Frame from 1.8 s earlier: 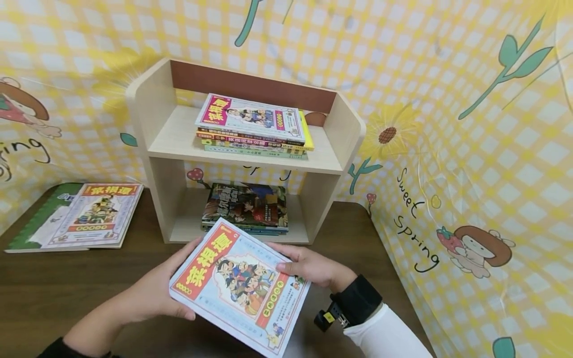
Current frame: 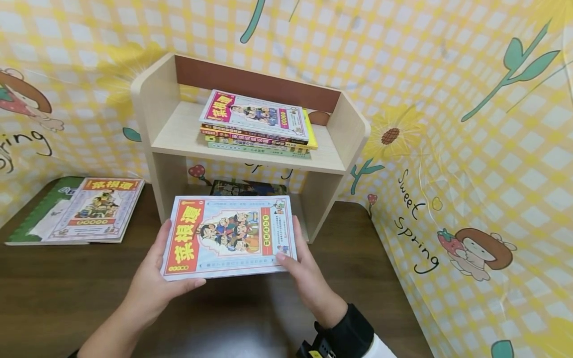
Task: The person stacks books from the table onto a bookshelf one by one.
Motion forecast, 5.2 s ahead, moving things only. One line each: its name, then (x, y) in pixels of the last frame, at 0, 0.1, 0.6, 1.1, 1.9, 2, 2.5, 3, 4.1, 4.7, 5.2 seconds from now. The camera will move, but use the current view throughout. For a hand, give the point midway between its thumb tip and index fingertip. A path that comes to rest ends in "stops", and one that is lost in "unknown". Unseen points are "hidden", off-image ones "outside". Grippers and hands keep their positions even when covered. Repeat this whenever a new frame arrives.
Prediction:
light blue book with red title banner: (230, 235) (231, 235) (236, 238) (241, 235) (237, 224) (238, 221) (239, 212) (241, 207) (244, 200) stops
left hand: (180, 246) (181, 246) (193, 245) (205, 237) (206, 226) (208, 224) (212, 217) (215, 212) (219, 204) (212, 208) (151, 241)
right hand: (277, 231) (274, 236) (272, 246) (269, 242) (260, 235) (261, 233) (261, 226) (262, 222) (263, 215) (263, 217) (257, 245)

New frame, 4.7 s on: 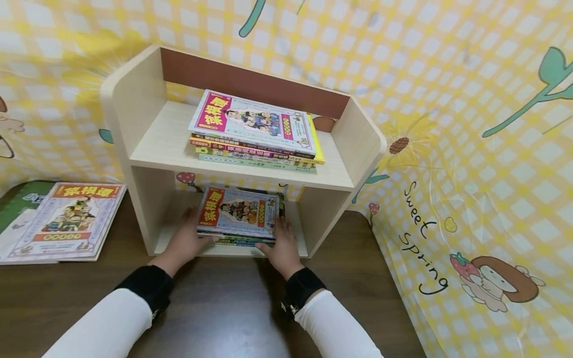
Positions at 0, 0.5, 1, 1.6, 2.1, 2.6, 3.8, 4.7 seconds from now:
lilac book with orange title banner: (72, 220) (72, 220) (71, 219) (71, 220) (77, 223) hidden (99, 263) (232, 270)
left hand: (203, 220) (132, 260) (25, 247) (21, 248) (31, 254) unknown
right hand: (259, 229) (253, 263) (238, 311) (236, 331) (240, 336) (241, 336) (237, 297) (263, 274)

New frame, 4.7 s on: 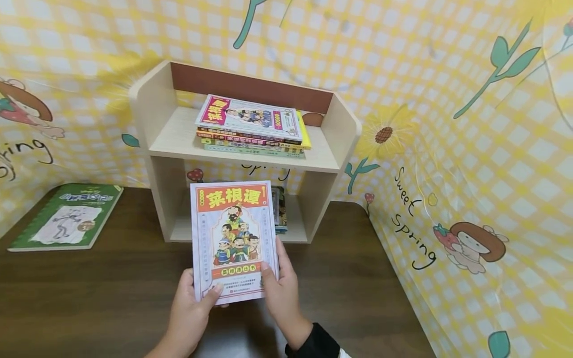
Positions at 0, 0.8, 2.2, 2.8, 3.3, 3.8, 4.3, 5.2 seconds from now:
lilac book with orange title banner: (235, 242) (241, 263) (245, 278) (243, 272) (242, 244) (240, 231) (237, 215) (240, 142)
left hand: (207, 276) (203, 272) (198, 266) (196, 262) (195, 248) (192, 242) (188, 225) (201, 147)
right hand: (261, 246) (271, 251) (267, 250) (269, 238) (290, 221) (285, 234) (281, 225) (279, 154)

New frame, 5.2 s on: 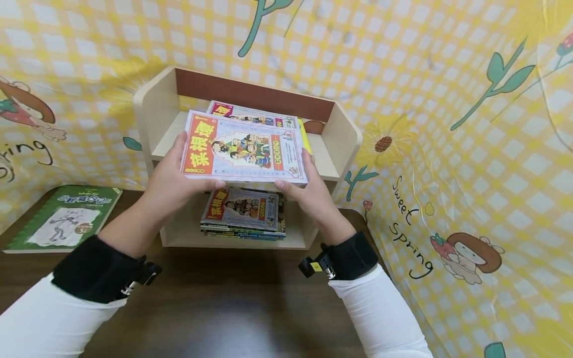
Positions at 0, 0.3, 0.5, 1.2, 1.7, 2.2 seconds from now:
lilac book with orange title banner: (244, 148) (245, 143) (245, 138) (250, 125) (253, 122) (252, 121)
left hand: (205, 153) (210, 147) (211, 139) (215, 122) (221, 120) (221, 119)
right hand: (281, 161) (281, 157) (278, 152) (275, 140) stops

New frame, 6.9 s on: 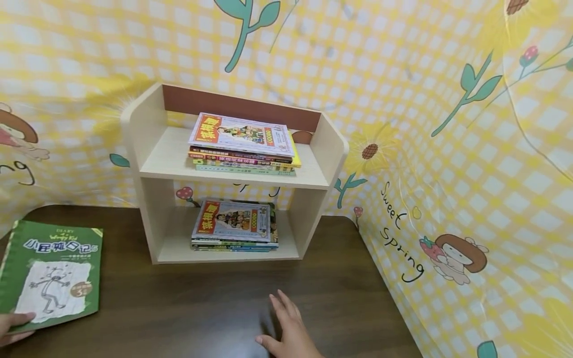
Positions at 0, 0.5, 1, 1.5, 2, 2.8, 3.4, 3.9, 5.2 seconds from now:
green Wimpy Kid book: hidden (74, 291) (175, 275) (225, 261) (239, 269) (231, 306) (229, 287) (230, 270) (223, 242)
right hand: (254, 314) (247, 311) (230, 290) (247, 275) (264, 275) (265, 287) (260, 264) (259, 243) (265, 249)

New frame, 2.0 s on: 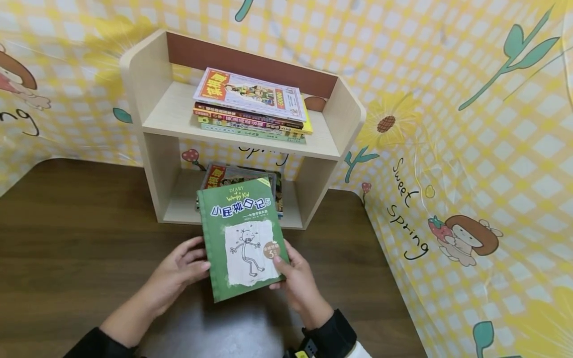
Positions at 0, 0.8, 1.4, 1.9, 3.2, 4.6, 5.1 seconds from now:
green Wimpy Kid book: (243, 238) (233, 272) (232, 254) (233, 237) (227, 209) (246, 113) (248, 111)
left hand: (199, 249) (179, 241) (183, 240) (187, 233) (177, 219) (204, 116) (207, 110)
right hand: (267, 245) (267, 257) (263, 234) (264, 214) (269, 219) (283, 132) (285, 127)

